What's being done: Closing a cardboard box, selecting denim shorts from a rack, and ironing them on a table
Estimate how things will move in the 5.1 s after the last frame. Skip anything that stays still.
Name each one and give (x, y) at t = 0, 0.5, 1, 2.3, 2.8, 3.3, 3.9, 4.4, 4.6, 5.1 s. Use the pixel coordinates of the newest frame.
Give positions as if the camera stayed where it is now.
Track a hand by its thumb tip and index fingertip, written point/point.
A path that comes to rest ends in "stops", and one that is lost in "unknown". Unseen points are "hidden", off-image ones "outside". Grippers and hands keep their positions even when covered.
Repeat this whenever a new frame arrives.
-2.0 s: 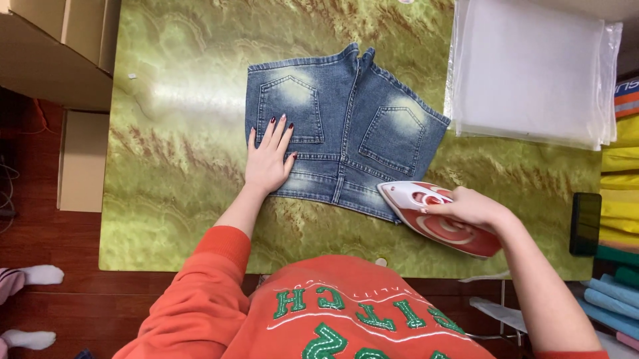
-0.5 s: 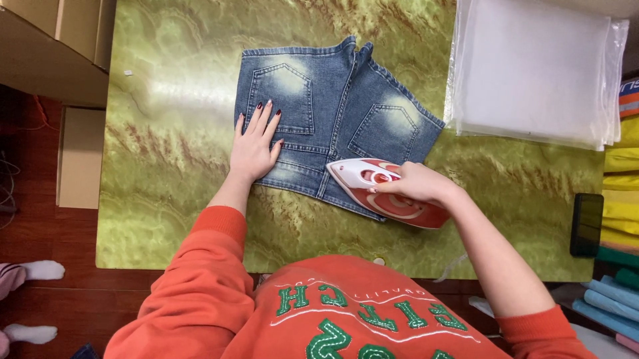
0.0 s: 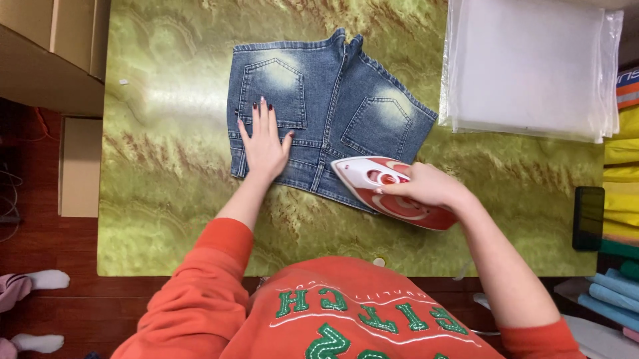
red and white iron: (393, 191) (419, 203) (363, 178) (441, 208) (375, 188) (410, 195) (440, 224) (372, 200) (423, 221) (357, 192)
right hand: (381, 193)/(402, 195) (406, 200)/(429, 207) (338, 179)/(366, 177) (426, 200)/(457, 214) (360, 190)/(383, 188) (396, 199)/(414, 193) (427, 221)/(457, 236) (347, 205)/(364, 195) (410, 223)/(433, 229) (331, 201)/(353, 192)

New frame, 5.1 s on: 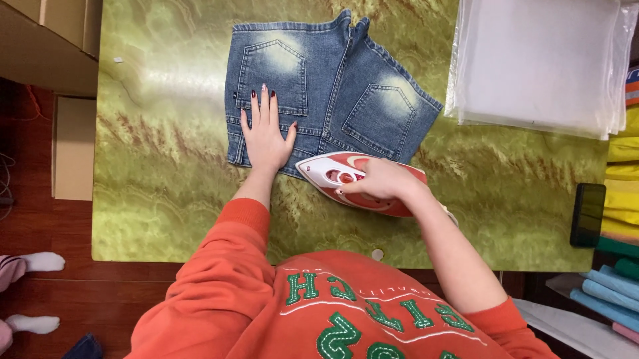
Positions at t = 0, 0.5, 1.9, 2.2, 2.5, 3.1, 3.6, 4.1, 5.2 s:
red and white iron: (360, 182) (431, 210) (435, 204) (393, 171) (383, 175) (377, 169) (438, 208) (377, 187) (438, 222)
right hand: (334, 191)/(356, 182) (412, 211)/(433, 211) (423, 193)/(446, 209) (378, 172)/(402, 179) (372, 171)/(394, 179) (359, 172)/(386, 175) (425, 204)/(453, 219) (362, 190)/(387, 190) (424, 220)/(452, 234)

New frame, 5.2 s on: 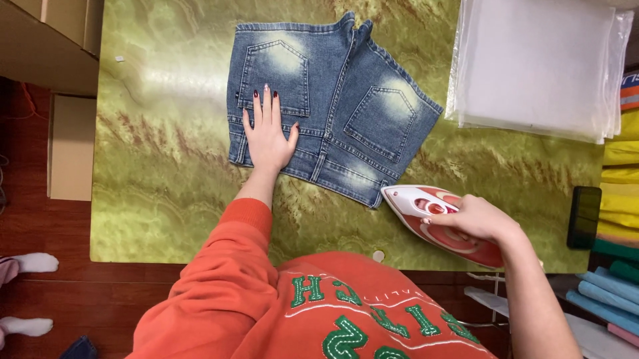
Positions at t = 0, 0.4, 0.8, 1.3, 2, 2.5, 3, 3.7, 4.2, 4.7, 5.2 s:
red and white iron: (443, 222) (379, 197) (439, 225) (392, 204) (359, 183) (415, 202) (391, 200) (364, 181) (396, 184) (395, 180) (370, 150)
right hand: (429, 220)/(457, 234) (359, 203)/(373, 189) (424, 223)/(453, 239) (374, 207)/(390, 196) (343, 187)/(364, 183) (397, 202)/(422, 211) (372, 203)/(388, 194) (348, 186)/(368, 178) (377, 188)/(400, 191) (385, 167)/(404, 181) (363, 148)/(383, 157)

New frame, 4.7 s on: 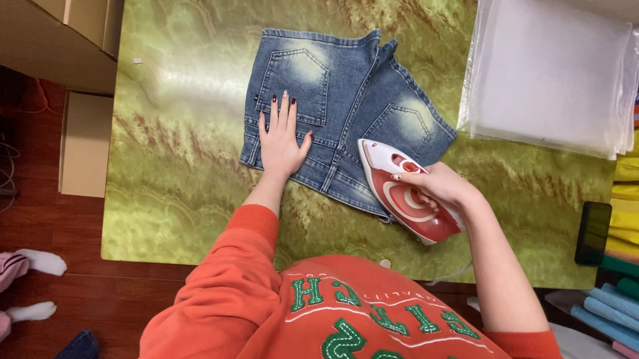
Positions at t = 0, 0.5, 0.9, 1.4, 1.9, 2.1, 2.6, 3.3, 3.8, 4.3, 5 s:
red and white iron: (407, 192) (385, 163) (407, 187) (408, 187) (454, 223) (440, 214) (420, 223) (378, 207) (417, 237) (394, 229) (383, 223)
right hand: (398, 180)/(416, 194) (378, 160)/(397, 170) (396, 187)/(417, 196) (396, 190)/(417, 195) (435, 218)/(473, 233) (427, 216)/(447, 225) (410, 221)/(430, 233) (362, 208)/(380, 207) (396, 234)/(421, 246) (374, 233)/(391, 226) (360, 225)/(375, 214)

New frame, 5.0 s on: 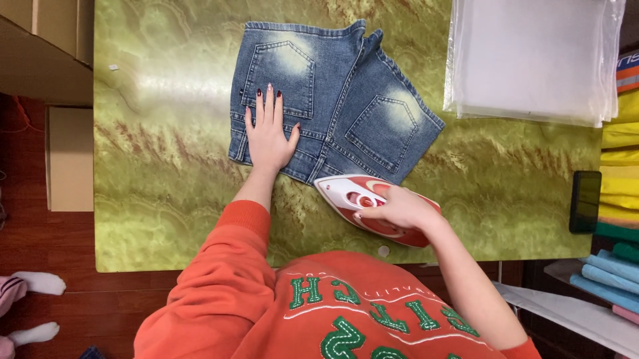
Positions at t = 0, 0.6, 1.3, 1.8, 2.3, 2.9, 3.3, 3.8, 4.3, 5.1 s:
red and white iron: (377, 208) (364, 189) (379, 185) (427, 220) (391, 189) (447, 206) (446, 189) (404, 209) (367, 209) (358, 207)
blue denim shorts: (332, 117) (332, 117) (332, 117) (332, 117) (332, 117) (332, 117) (338, 115) (348, 123) (343, 121) (343, 121)
left hand: (298, 125)/(280, 94) (299, 125)/(280, 93) (299, 125)/(280, 94) (298, 126)/(280, 95) (298, 125)/(280, 93) (340, 122)/(316, 92) (353, 135)/(340, 104) (330, 151)/(331, 120) (322, 153)/(324, 120) (320, 151)/(323, 120)
right hand: (354, 212)/(370, 201) (341, 193)/(359, 177) (368, 184)/(392, 197) (415, 210)/(437, 228) (379, 184)/(402, 198) (448, 201)/(459, 219) (445, 191)/(458, 205) (387, 210)/(403, 212) (341, 223)/(359, 212) (335, 222)/(351, 210)

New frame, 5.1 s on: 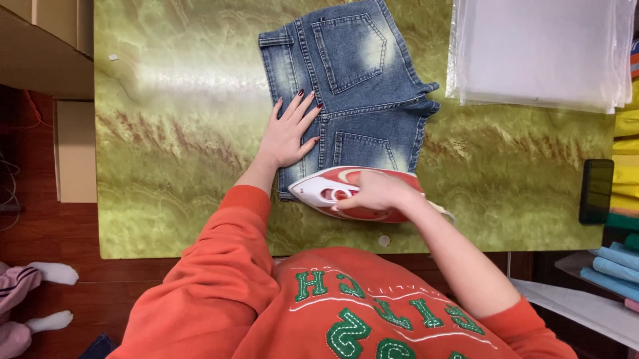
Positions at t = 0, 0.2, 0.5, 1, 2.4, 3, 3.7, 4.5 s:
red and white iron: (355, 193) (404, 207) (401, 202) (397, 203) (345, 184) (430, 210) (436, 212) (414, 198)
left hand: (319, 139)/(321, 107) (318, 139)/(320, 107) (318, 139)/(320, 107) (317, 139)/(320, 107) (316, 138)/(319, 107) (315, 138)/(319, 107) (315, 139)/(319, 108) (292, 196)/(291, 139)
right hand: (332, 209)/(349, 197) (393, 212)/(418, 216) (376, 214)/(396, 211) (380, 206)/(403, 208) (320, 202)/(340, 188) (405, 210)/(431, 216) (426, 210)/(449, 222) (404, 197)/(426, 204)

